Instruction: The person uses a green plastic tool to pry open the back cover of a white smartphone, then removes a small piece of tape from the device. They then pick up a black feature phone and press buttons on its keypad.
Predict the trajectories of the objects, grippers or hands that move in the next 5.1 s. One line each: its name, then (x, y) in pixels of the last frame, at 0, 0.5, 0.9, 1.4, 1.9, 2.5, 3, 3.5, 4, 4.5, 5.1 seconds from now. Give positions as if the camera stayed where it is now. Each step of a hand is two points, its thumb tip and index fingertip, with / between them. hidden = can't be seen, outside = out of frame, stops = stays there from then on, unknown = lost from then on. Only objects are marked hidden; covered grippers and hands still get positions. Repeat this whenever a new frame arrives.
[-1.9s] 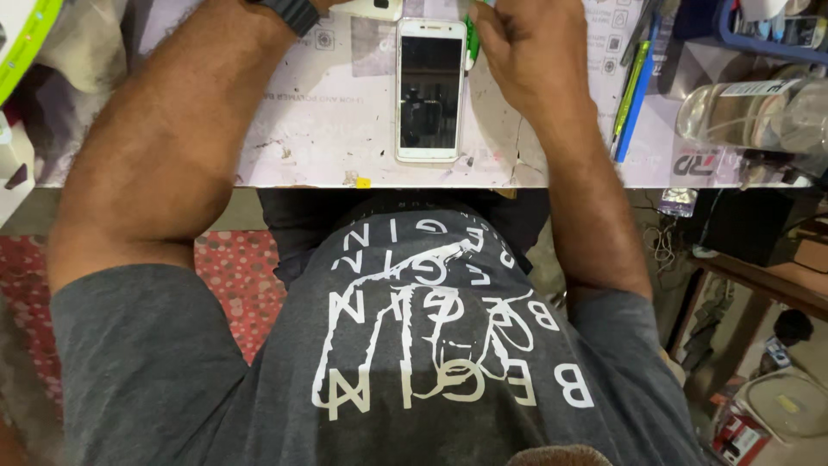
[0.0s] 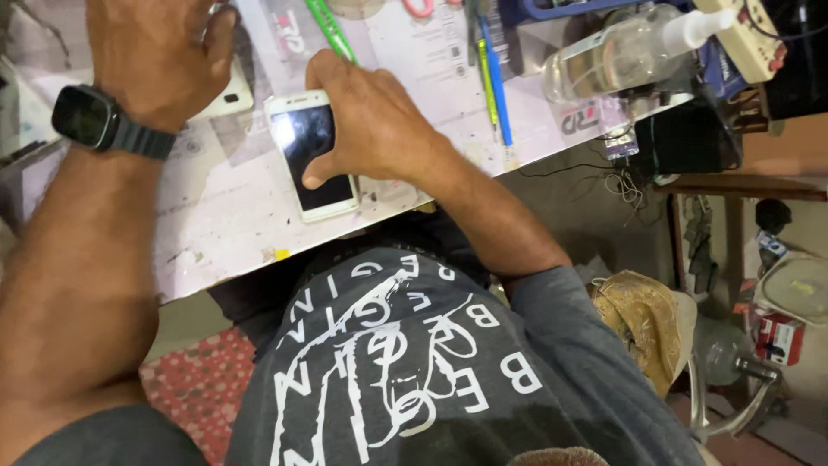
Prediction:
white smartphone: (313, 155) (315, 149) (314, 138) (306, 143) (296, 152) (283, 157) (285, 159) (281, 158) stops
left hand: (211, 30)/(212, 21) (284, 102)/(270, 49) (306, 100)/(290, 70) (299, 109)/(290, 81) (284, 114)/(288, 80) (277, 120)/(280, 88) (281, 118)/(280, 86) (277, 118)/(277, 87) (280, 120)/(278, 89) (280, 119)/(276, 91) (277, 121)/(276, 96)
right hand: (315, 180)/(320, 92) (312, 110)/(306, 96) (309, 118)/(299, 66) (308, 144)/(302, 67) (308, 153)/(303, 71) (298, 147)/(291, 75) (299, 148)/(290, 78) stops

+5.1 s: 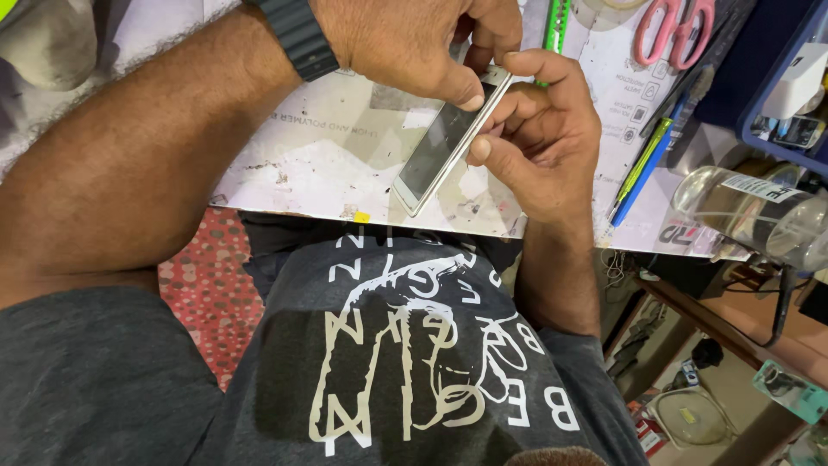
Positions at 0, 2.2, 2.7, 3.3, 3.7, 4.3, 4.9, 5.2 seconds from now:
white smartphone: (452, 140) (470, 158) (470, 158) (470, 158) (470, 158) (470, 158) hidden hidden
wooden desk drawer: hidden hidden hidden hidden hidden (286, 138) (272, 240) (277, 243)
right hand: (478, 139)/(513, 69) outside outside (597, 430)/(554, 387) (477, 293)/(476, 281) (465, 248)/(465, 228) (489, 236)/(489, 231) (440, 214)/(441, 184)

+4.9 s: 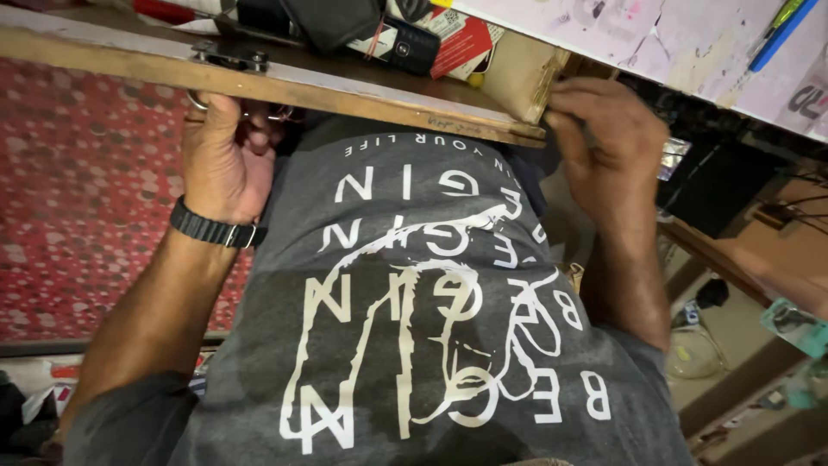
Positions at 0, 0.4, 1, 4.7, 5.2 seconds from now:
wooden desk drawer: (259, 71) (247, 73) (430, 129) stops
small wooden matchstick: hidden hidden hidden (506, 94) (641, 135)
left hand: (214, 97)/(239, 102) (223, 93)/(246, 98) (247, 205)/(237, 209) (454, 59)/(447, 50) (610, 159)/(616, 135)
right hand: (546, 109)/(551, 98) (481, 79)/(490, 37) (471, 20)/(487, 28) (522, 99)/(520, 91) (680, 142)/(672, 122)

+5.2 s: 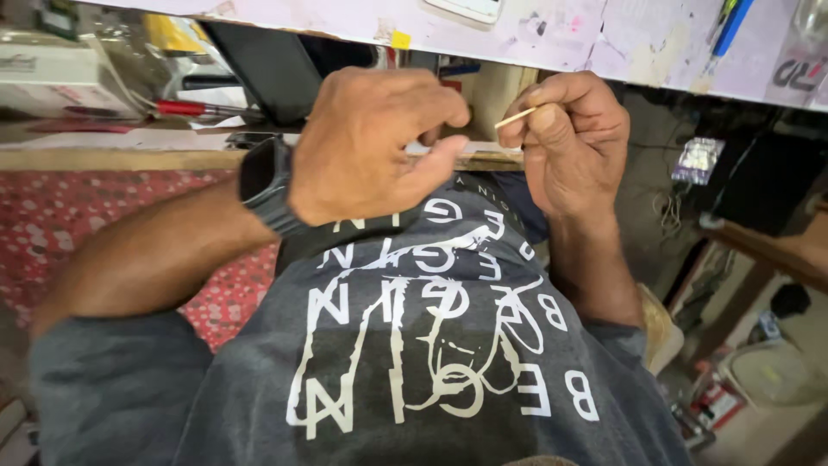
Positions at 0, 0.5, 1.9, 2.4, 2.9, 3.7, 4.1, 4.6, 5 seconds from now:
wooden desk drawer: (246, 129) (246, 129) (246, 129) (246, 129) (246, 129) (246, 129) (246, 129) (273, 118) hidden
small wooden matchstick: (515, 118) (500, 101) (480, 119) (489, 123) (495, 116) (497, 98) hidden hidden hidden
left hand: (458, 145)/(450, 126) (472, 115)/(471, 113) (459, 133)/(473, 114) (472, 124)/(477, 115) (465, 132)/(483, 111) (481, 101)/(477, 101) (292, 163)/(279, 159) (253, 167)/(249, 169) (257, 127)/(258, 131)
right hand: (547, 113)/(539, 99) (530, 98)/(525, 81) (478, 119)/(491, 120) (494, 116)/(502, 111) (494, 115)/(503, 114) (513, 109)/(501, 97) (541, 80)/(573, 75) (492, 151)/(549, 61) (487, 124)/(517, 99)

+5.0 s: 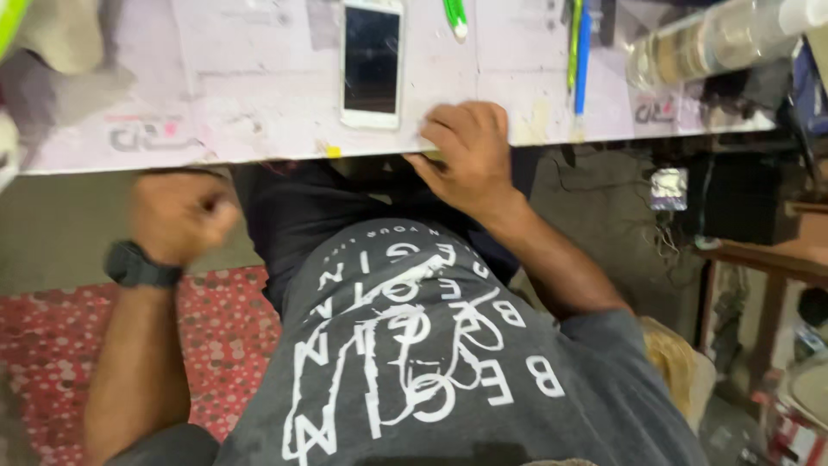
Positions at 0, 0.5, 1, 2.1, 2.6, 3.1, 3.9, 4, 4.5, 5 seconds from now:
white smartphone: (371, 62) (371, 62) (371, 62) (308, 70) (288, 57) (269, 47) stops
left hand: (223, 191)/(224, 195) (389, 105)/(373, 102) (391, 83)/(387, 76) (315, 150)/(321, 91) (386, 85)/(393, 79) (390, 94)/(387, 93) (392, 94)/(387, 95) (391, 95)/(386, 95) (389, 95)/(382, 96) (400, 90)/(389, 78)
right hand: (415, 157)/(427, 131) (441, 84)/(451, 77) (447, 80)/(462, 80) (444, 98)/(456, 94) (472, 76)/(483, 77) (458, 77)/(468, 75) (461, 81)/(472, 82) (461, 81)/(473, 82) (460, 81)/(471, 82) (446, 91)/(459, 79)

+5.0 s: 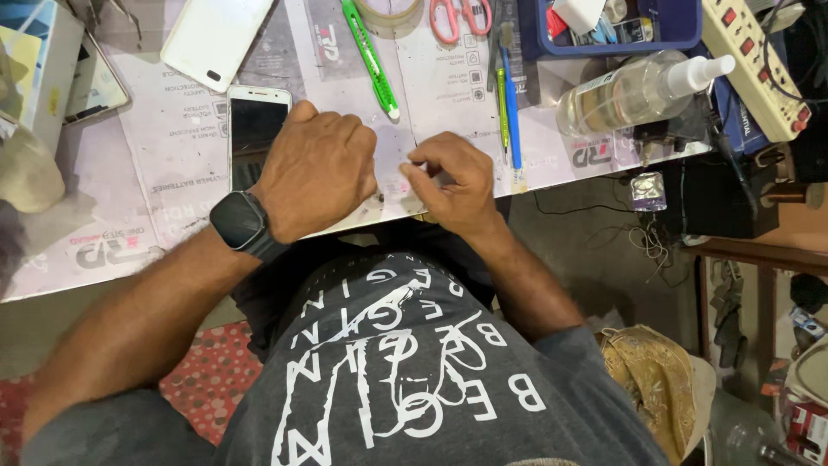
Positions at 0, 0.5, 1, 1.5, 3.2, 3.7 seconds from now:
right hand: (406, 165)/(416, 155) (382, 163)/(384, 150) (382, 156)/(381, 149) (379, 155)/(387, 158) (374, 169)/(379, 166) unknown

